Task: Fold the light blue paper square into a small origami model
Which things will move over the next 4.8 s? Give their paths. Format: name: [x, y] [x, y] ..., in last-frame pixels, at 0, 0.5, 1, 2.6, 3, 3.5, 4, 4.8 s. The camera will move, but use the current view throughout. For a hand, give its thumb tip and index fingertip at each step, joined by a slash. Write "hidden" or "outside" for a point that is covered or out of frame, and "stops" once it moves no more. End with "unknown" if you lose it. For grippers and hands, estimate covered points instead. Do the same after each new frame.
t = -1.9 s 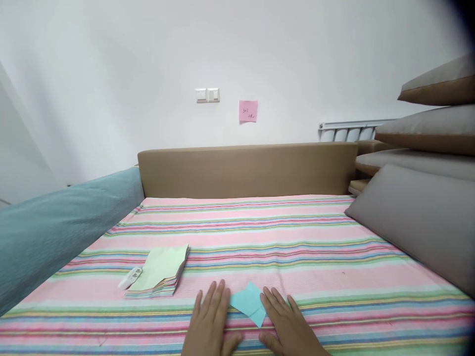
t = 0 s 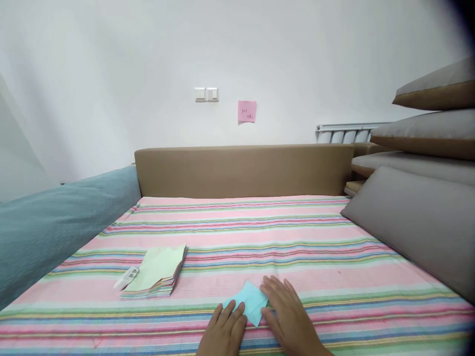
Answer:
left hand: [246, 339]/[248, 320] [241, 328]/[247, 317] [241, 332]/[246, 320] outside/[250, 318] outside/[249, 320] outside/[249, 300] outside/[239, 303] outside/[251, 316]
right hand: [263, 311]/[258, 289] [247, 325]/[241, 298] [260, 316]/[257, 294] [276, 333]/[249, 332] [244, 323]/[243, 290] [247, 320]/[246, 292] [247, 321]/[245, 291] [249, 322]/[243, 296]

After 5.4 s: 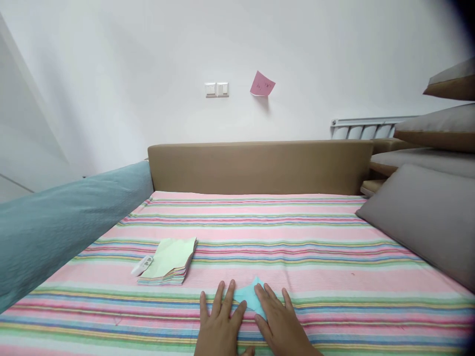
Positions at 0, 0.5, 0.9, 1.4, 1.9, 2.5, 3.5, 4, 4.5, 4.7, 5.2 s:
light blue origami paper: [250, 296] [250, 295] [252, 295] [256, 295] [258, 296] [259, 288] [259, 296] [258, 295] [260, 296] [254, 293] [251, 296]
left hand: [244, 351]/[246, 305] [236, 338]/[230, 302] [262, 346]/[253, 300] [255, 350]/[251, 305] [249, 332]/[249, 305] [238, 316]/[250, 300] [246, 326]/[249, 305] [251, 345]/[249, 305] [253, 349]/[249, 305] [252, 341]/[249, 305] [253, 349]/[250, 305]
right hand: [254, 314]/[252, 288] [254, 315]/[252, 288] [254, 315]/[253, 289] [264, 343]/[254, 306] [275, 321]/[274, 297] [251, 317]/[238, 289] [271, 310]/[268, 283] [267, 331]/[262, 298] [281, 292]/[280, 294] [252, 323]/[245, 294] [243, 318]/[243, 290]

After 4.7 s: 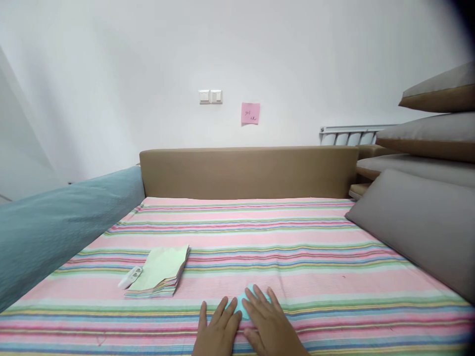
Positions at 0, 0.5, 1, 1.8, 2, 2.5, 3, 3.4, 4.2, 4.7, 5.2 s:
light blue origami paper: [249, 302] [245, 305] [250, 305] [251, 305] [250, 304] [249, 302] [253, 298] [255, 304] stops
left hand: [246, 354]/[244, 314] outside/[244, 315] outside/[242, 314] [228, 323]/[232, 303] [230, 319]/[234, 308] [229, 316]/[233, 307] [229, 299]/[232, 295] [236, 315]/[242, 303] [253, 350]/[254, 314] stops
right hand: [246, 334]/[239, 303] [237, 329]/[237, 298] [259, 333]/[257, 299] [271, 313]/[260, 295] [271, 308]/[258, 298] [268, 302]/[256, 297] [268, 290]/[262, 281] [263, 295]/[261, 288] [279, 303]/[267, 299] [277, 305]/[267, 302] [269, 305]/[266, 304]

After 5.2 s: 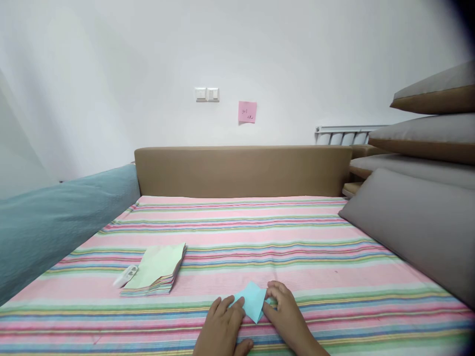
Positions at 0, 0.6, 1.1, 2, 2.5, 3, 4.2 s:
left hand: [246, 343]/[248, 307] [248, 345]/[248, 315] [249, 346]/[248, 316] [247, 346]/[249, 305] [247, 334]/[247, 314] [243, 340]/[248, 319] [246, 334]/[249, 319]
right hand: [265, 301]/[261, 300] [262, 311]/[254, 304] [260, 312]/[252, 301] [256, 306]/[246, 299] [251, 331]/[250, 310] [253, 326]/[251, 316] [253, 326]/[246, 288]

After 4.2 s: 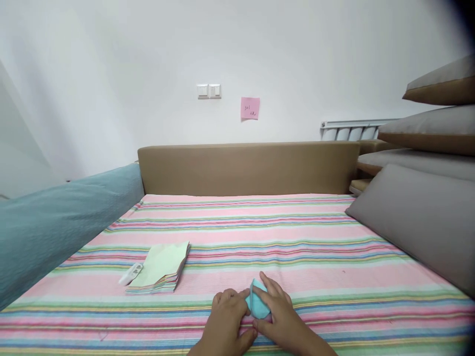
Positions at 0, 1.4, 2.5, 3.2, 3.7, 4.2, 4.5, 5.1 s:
light blue origami paper: [257, 300] [250, 296] [250, 296] [250, 297] [249, 297] stops
left hand: [251, 333]/[254, 319] [240, 317]/[243, 292] [243, 310]/[245, 305] [244, 312]/[245, 306] [239, 311]/[245, 287] [240, 315]/[242, 293] [240, 314]/[239, 295] [238, 297]/[238, 302]
right hand: [258, 325]/[250, 287] [251, 318]/[246, 298] [258, 288]/[252, 282] [257, 288]/[250, 285] [257, 290]/[247, 288] [254, 290]/[241, 286] stops

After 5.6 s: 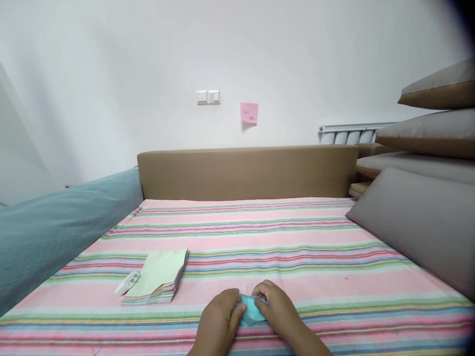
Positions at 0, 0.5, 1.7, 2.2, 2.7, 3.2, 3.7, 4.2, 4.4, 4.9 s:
left hand: [242, 305]/[245, 301] [243, 306]/[246, 298] [245, 306]/[244, 309] [235, 320]/[244, 306] [236, 319]/[246, 307] [238, 322]/[243, 284] [244, 325]/[256, 330] [247, 327]/[255, 334] [249, 328]/[253, 337] [252, 328]/[254, 339]
right hand: [261, 302]/[254, 301] [269, 304]/[260, 304] [264, 322]/[260, 320] [266, 318]/[261, 320] [266, 327]/[259, 321] [258, 336]/[253, 322] [259, 341]/[254, 326] [261, 342]/[254, 328] [259, 349]/[253, 330] [257, 325]/[255, 330]

